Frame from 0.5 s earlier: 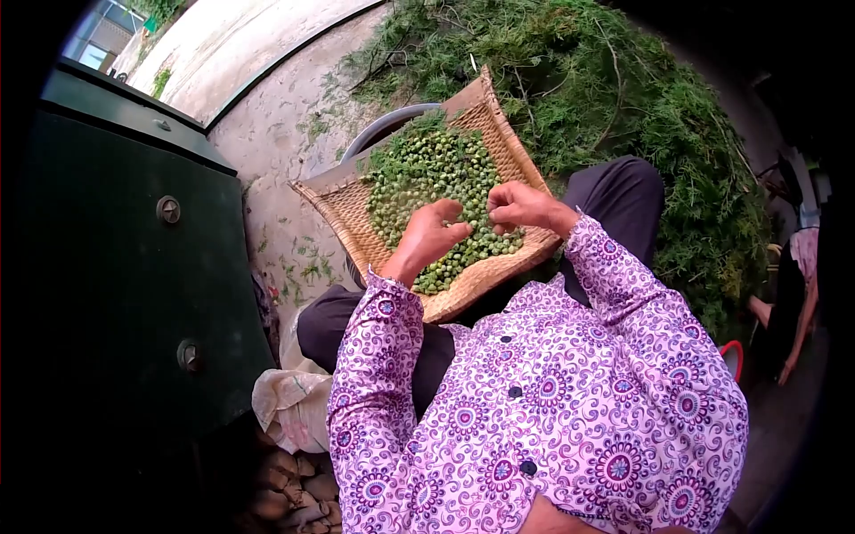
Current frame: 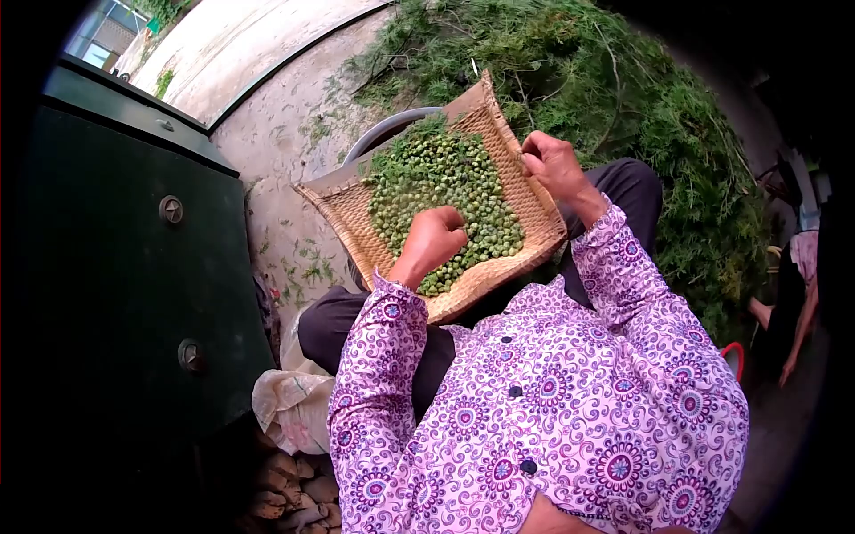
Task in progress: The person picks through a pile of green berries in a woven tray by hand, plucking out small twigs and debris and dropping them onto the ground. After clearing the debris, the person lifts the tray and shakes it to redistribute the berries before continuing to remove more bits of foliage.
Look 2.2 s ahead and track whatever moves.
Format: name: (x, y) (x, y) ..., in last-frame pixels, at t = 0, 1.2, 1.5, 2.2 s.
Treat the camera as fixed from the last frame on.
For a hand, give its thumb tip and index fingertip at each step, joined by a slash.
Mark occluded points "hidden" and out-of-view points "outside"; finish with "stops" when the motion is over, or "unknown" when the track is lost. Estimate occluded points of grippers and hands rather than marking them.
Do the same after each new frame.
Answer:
small green foliage sprig: hidden hidden (480, 208) (504, 192)
left hand: (460, 234)/(459, 227) (452, 231)/(443, 216) (461, 229)/(453, 213) (458, 247)/(463, 237)
right hand: (527, 157)/(527, 150) (497, 209)/(500, 210) (485, 210)/(487, 210) (509, 187)/(512, 188)

